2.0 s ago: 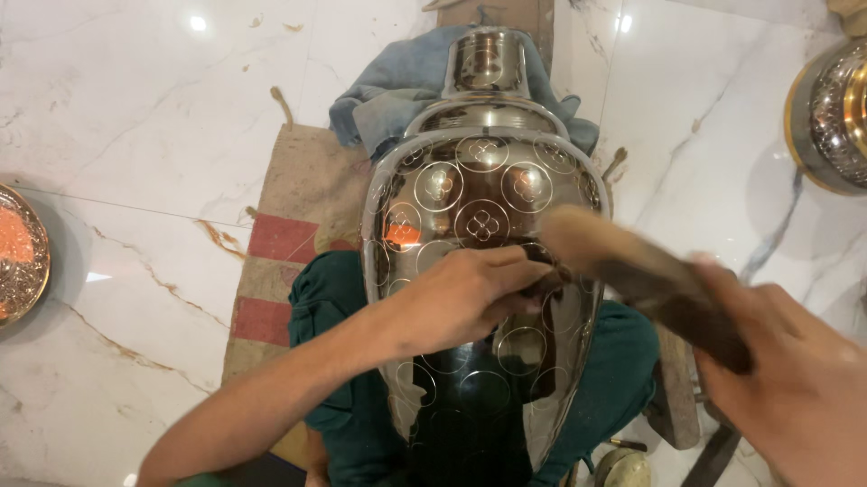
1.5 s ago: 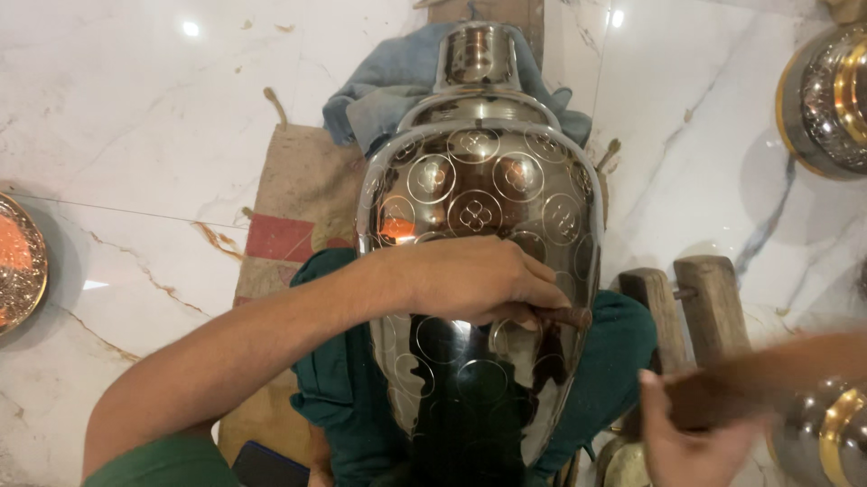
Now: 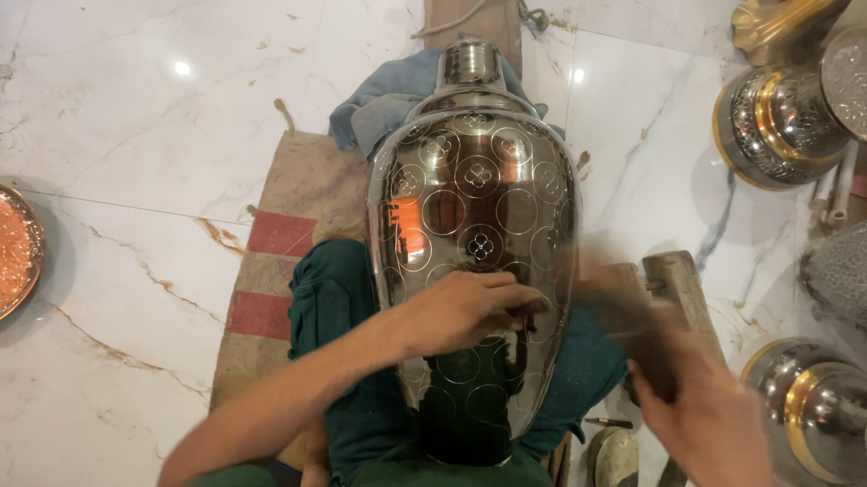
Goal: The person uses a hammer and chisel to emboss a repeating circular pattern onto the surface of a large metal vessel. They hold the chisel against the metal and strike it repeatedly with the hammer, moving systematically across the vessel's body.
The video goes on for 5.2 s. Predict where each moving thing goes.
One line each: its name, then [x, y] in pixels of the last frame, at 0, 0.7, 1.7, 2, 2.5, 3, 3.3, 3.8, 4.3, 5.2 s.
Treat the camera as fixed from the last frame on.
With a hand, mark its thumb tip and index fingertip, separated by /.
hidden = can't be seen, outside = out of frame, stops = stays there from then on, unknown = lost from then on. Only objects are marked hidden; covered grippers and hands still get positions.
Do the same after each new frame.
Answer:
flat wooden mallet stick: [648, 345] [618, 309] [640, 363] [670, 379] [675, 283] [576, 285] [605, 295] [515, 266] [621, 278] [725, 367]
small metal chisel: [526, 306] [458, 327] [547, 312] [546, 318] [505, 283] [447, 330] [450, 332] [442, 323] [462, 309] [527, 302]
left hand: [512, 329]/[543, 299] [487, 315]/[479, 304] [522, 332]/[563, 311] [521, 333]/[564, 316] [505, 310]/[513, 280] [476, 311]/[463, 300] [470, 315]/[459, 301] [467, 303]/[451, 290] [484, 300]/[474, 294] [515, 327]/[540, 299]
right hand: [633, 375]/[651, 309] [627, 327]/[560, 259] [609, 391]/[659, 351] [629, 384]/[698, 366] [658, 348]/[673, 282] [605, 293]/[511, 236] [618, 301]/[520, 256] [563, 298]/[500, 210] [608, 290]/[544, 221] [636, 364]/[685, 353]

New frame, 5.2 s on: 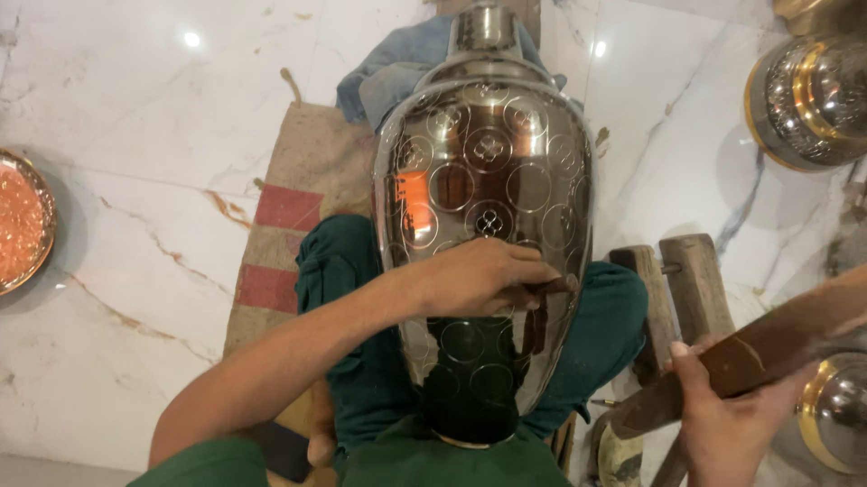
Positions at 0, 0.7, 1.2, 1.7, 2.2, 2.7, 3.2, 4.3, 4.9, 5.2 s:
flat wooden mallet stick: [752, 354] [735, 348] [646, 314] [597, 290] [599, 303] [552, 244] [624, 276] [700, 408] [663, 373] [611, 332]
small metal chisel: [545, 284] [534, 280] [521, 276] [458, 287] [449, 313] [454, 284] [480, 289] [554, 320] [561, 273] [547, 280]
left hand: [531, 309]/[558, 281] [519, 306]/[553, 271] [512, 295]/[533, 263] [483, 286]/[470, 273] [475, 296]/[460, 278] [480, 282]/[462, 269] [499, 287]/[496, 271] [529, 330]/[568, 321] [547, 299]/[585, 271] [531, 301]/[571, 269]
right hand: [656, 348]/[709, 338] [651, 341]/[705, 320] [640, 336]/[689, 274] [618, 304]/[557, 239] [607, 307]/[535, 259] [611, 296]/[558, 211] [633, 302]/[593, 227] [619, 375]/[671, 377] [612, 374]/[666, 363] [606, 363]/[649, 319]

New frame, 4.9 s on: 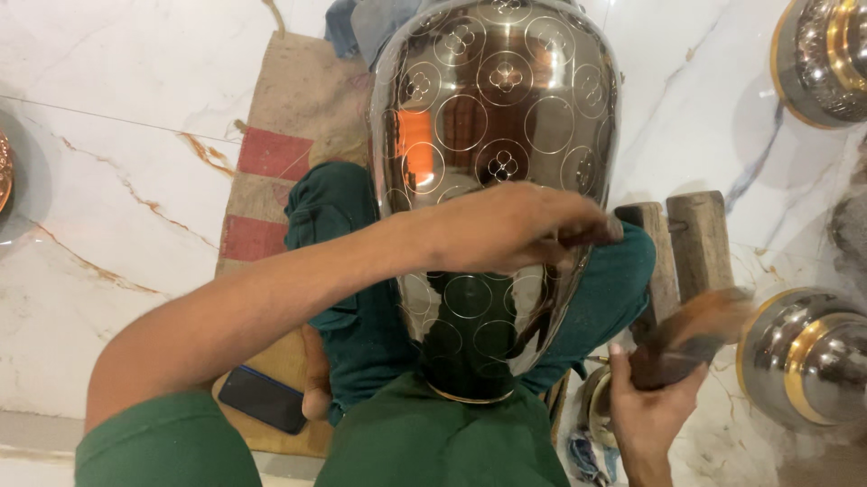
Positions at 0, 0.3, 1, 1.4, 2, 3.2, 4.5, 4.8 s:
flat wooden mallet stick: [677, 345] [624, 301] [756, 261] [646, 223] [622, 243] [686, 213] [663, 286] [673, 334]
small metal chisel: [585, 235] [565, 243] [545, 226] [490, 222] [455, 271] [458, 263] [564, 252] [570, 276]
left hand: [566, 266]/[614, 234] [545, 267]/[595, 231] [523, 258]/[561, 222] [505, 242]/[502, 212] [476, 260]/[466, 241] [478, 247]/[467, 235] [541, 267]/[572, 241] [547, 280]/[584, 273]
right hand: [621, 345]/[680, 335] [615, 334]/[667, 288] [677, 295]/[728, 238] [678, 272]/[656, 178] [628, 257]/[527, 198] [654, 229]/[546, 176] [645, 310]/[695, 280] [631, 322]/[679, 317]

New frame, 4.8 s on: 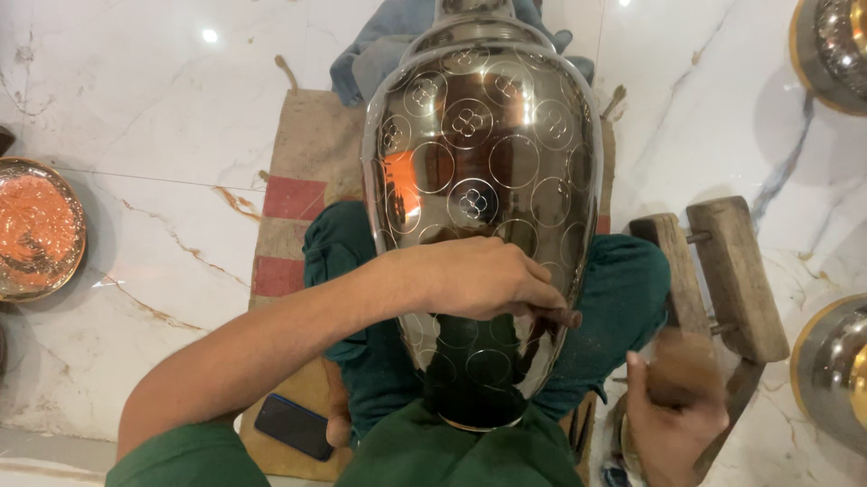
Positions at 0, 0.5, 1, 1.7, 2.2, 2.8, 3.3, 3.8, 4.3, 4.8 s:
flat wooden mallet stick: [677, 372] [688, 341] [635, 291] [647, 222] [683, 233] [607, 298] [724, 287] [671, 202] [666, 205] [672, 191]
small metal chisel: [553, 314] [479, 151] [569, 224] [467, 265] [491, 231] [571, 221] [570, 225] [507, 204] [458, 262] [458, 233]
left hand: [529, 318]/[567, 310] [503, 184]/[499, 151] [556, 247]/[587, 213] [491, 249]/[495, 239] [517, 235]/[516, 217] [557, 247]/[588, 218] [550, 247]/[582, 220] [518, 225]/[519, 191] [477, 251]/[466, 239] [486, 229]/[470, 226]
right hand: [633, 358]/[683, 354] [616, 336]/[668, 311] [632, 333]/[680, 280] [679, 255]/[605, 185] [691, 276]/[645, 192] [599, 334]/[640, 277] [635, 306]/[701, 281] [678, 241]/[671, 144] [648, 226]/[553, 178] [670, 190]/[587, 148]

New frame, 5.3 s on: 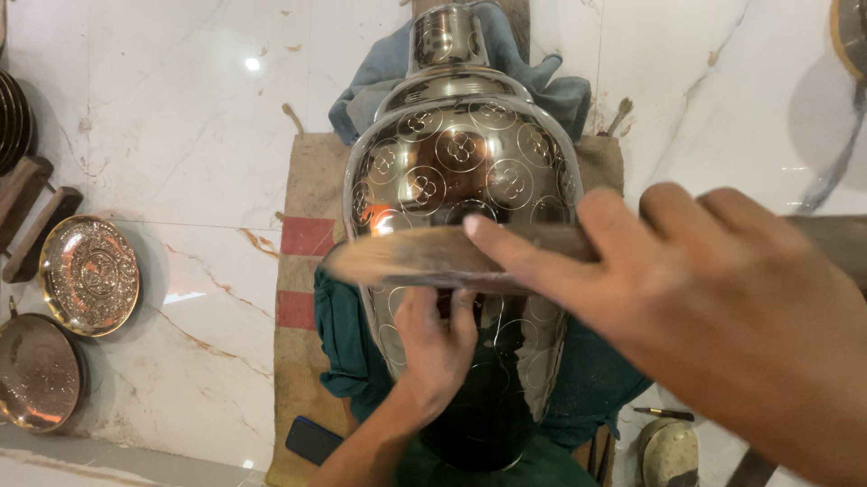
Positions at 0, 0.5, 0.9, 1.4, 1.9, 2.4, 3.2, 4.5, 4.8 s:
flat wooden mallet stick: [610, 257] [649, 266] [641, 305] [624, 303] [739, 293] [630, 284] [623, 269] [648, 321] [730, 399]
small metal chisel: [444, 302] [509, 260] [533, 275] [518, 269] [529, 283] [469, 281] [439, 293] [537, 298] [551, 326]
left hand: [462, 286]/[451, 273] [509, 286]/[520, 251] [526, 302]/[546, 269] [519, 297]/[531, 247] [515, 306]/[542, 272] [485, 298]/[481, 268] [469, 296]/[449, 284] [529, 320]/[551, 285] [526, 342]/[562, 318]
right hand: [594, 267]/[505, 219] [664, 301]/[648, 216] [650, 331]/[688, 287] [624, 348]/[653, 275] [654, 335]/[710, 293] [649, 323]/[628, 226] [646, 273]/[556, 214] [640, 346]/[683, 322] [626, 379]/[647, 383]

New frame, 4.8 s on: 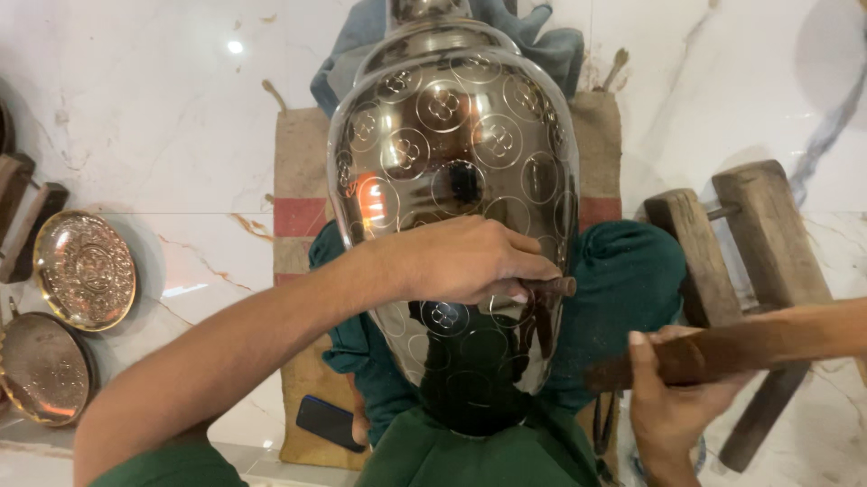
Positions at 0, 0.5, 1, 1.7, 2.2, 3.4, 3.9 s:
flat wooden mallet stick: [732, 349] [602, 306] [696, 288] [617, 222] [535, 263] [594, 225] [633, 230]
small metal chisel: [547, 285] [524, 234] [529, 251] [444, 252] [428, 313] [441, 291] [490, 235]
left hand: [523, 303]/[559, 277] [514, 263]/[546, 213] [512, 273]/[548, 238] [464, 253]/[451, 242] [443, 291]/[439, 274] [460, 272]/[450, 263] [497, 256]/[504, 228]
right hand: [627, 336]/[648, 339] [604, 341]/[656, 289] [640, 302]/[696, 273] [652, 240]/[565, 167] [531, 255]/[477, 210] [602, 236]/[519, 199] [669, 254]/[640, 179]

